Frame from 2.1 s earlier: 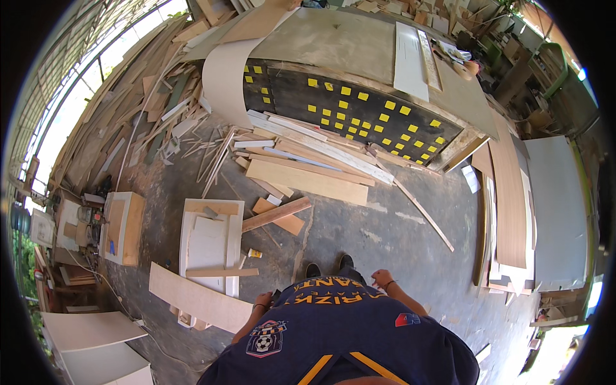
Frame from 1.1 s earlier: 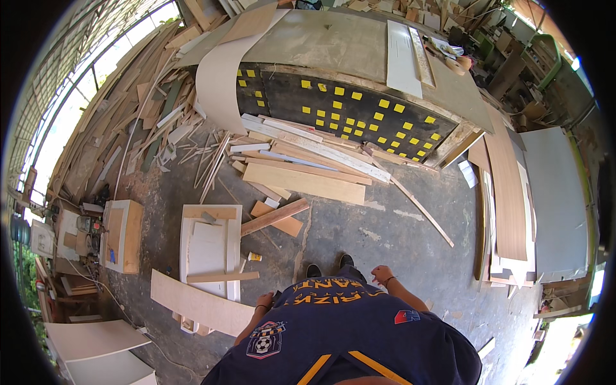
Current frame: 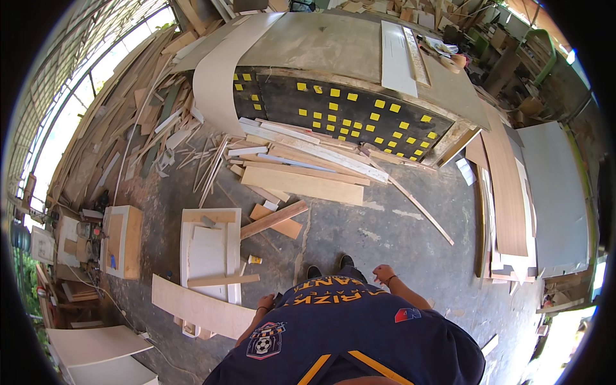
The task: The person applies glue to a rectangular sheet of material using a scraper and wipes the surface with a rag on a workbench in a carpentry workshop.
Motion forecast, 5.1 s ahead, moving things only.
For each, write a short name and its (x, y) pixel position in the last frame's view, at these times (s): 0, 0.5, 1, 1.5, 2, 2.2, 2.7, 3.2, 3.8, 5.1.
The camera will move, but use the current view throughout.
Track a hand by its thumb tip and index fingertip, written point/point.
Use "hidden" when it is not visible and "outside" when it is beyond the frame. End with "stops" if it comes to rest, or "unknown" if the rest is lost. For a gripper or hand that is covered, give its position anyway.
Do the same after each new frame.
left hand: (275, 298)/(274, 298) (269, 295)/(270, 296) (272, 294)/(272, 293) (273, 291)/(272, 297) (271, 294)/(269, 301) (271, 294)/(270, 300) (272, 293)/(270, 299) (273, 295)/(271, 301) (279, 297)/(278, 296) (354, 379)/(358, 377)
right hand: (373, 272)/(373, 274) (371, 274)/(370, 276) (372, 273)/(372, 276) (374, 277)/(372, 281) (371, 277)/(369, 280) (371, 277)/(370, 280) (374, 276)/(372, 279) (372, 277)/(371, 280) (373, 282)/(374, 283) (305, 314)/(306, 312)

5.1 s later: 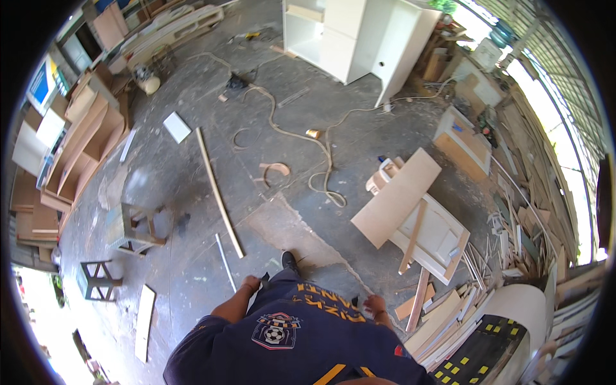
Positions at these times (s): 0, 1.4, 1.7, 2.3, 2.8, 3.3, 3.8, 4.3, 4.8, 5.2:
left hand: (260, 282)/(257, 284) (207, 181)/(206, 182) (197, 145)/(198, 150) (240, 121)/(237, 123) (261, 127)/(259, 127) (272, 132)/(270, 132) (260, 140)/(264, 138) (267, 146)/(267, 143) (299, 185)/(295, 183) (298, 205)/(297, 201)
right hand: (364, 299)/(363, 299) (293, 155)/(294, 157) (280, 130)/(282, 134) (266, 204)/(264, 209) (278, 202)/(279, 204) (252, 221)/(250, 223) (236, 214)/(237, 216) (239, 224)/(238, 224) (222, 250)/(222, 247) (212, 248)/(215, 252)

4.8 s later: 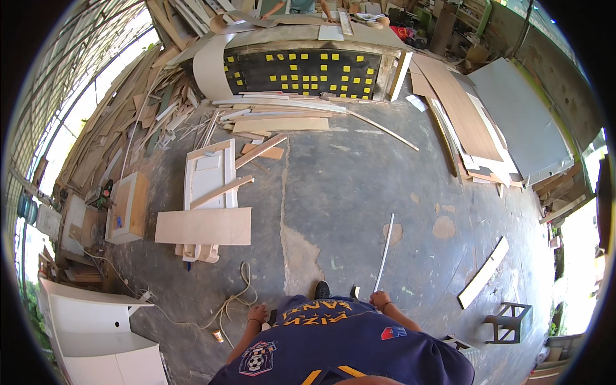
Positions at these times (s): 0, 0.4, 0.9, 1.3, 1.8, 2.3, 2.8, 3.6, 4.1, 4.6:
left hand: (264, 303)/(265, 307) (278, 287)/(276, 293) (278, 235)/(279, 242) (283, 232)/(282, 238) (284, 180)/(285, 184) (276, 198)/(273, 200) (265, 118)/(265, 122) (271, 99)/(272, 102) (278, 85)/(277, 90) (277, 78)/(277, 83)
right hand: (370, 298)/(368, 301) (379, 305)/(378, 300) (377, 226)/(375, 227) (378, 237)/(379, 238) (375, 175)/(374, 177) (367, 178)/(368, 177) (336, 98)/(336, 100) (343, 41)/(343, 43) stops

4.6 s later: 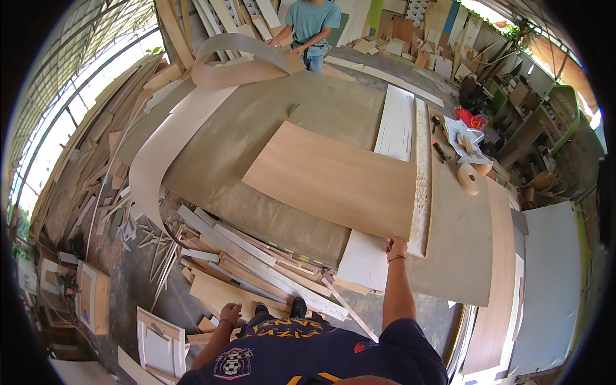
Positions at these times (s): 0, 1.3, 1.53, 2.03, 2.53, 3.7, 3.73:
rectangular wood-grain laminate sheet: (334, 180) (296, 227) (279, 231) (249, 233) (203, 239) outside outside
left hand: (240, 304)/(240, 307) (234, 241)/(244, 240) (217, 248)/(228, 242) (185, 272)/(193, 261) (159, 307)/(162, 295) outside outside
right hand: (395, 234)/(394, 237) (379, 286)/(376, 281) (368, 281)/(365, 275) (347, 278)/(341, 271) (294, 266)/(286, 260) outside outside

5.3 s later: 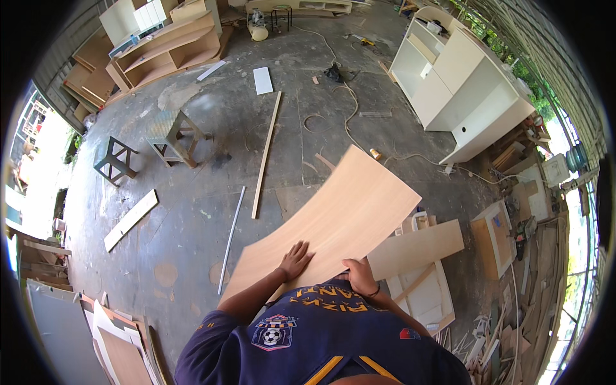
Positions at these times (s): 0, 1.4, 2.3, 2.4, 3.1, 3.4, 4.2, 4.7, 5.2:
rectangular wood-grain laminate sheet: (330, 226) (322, 47) (334, 14) (335, 13) (334, 3) outside outside outside outside
left hand: (309, 259)/(308, 247) (251, 103)/(248, 110) (260, 75)/(258, 77) (260, 63)/(258, 65) (279, 38)/(278, 40) (281, 25)/(275, 27) outside outside outside
right hand: (346, 260)/(343, 251) (339, 48)/(339, 49) (340, 14)/(343, 16) (342, 13)/(344, 14) (340, 1)/(342, 2) outside outside outside outside

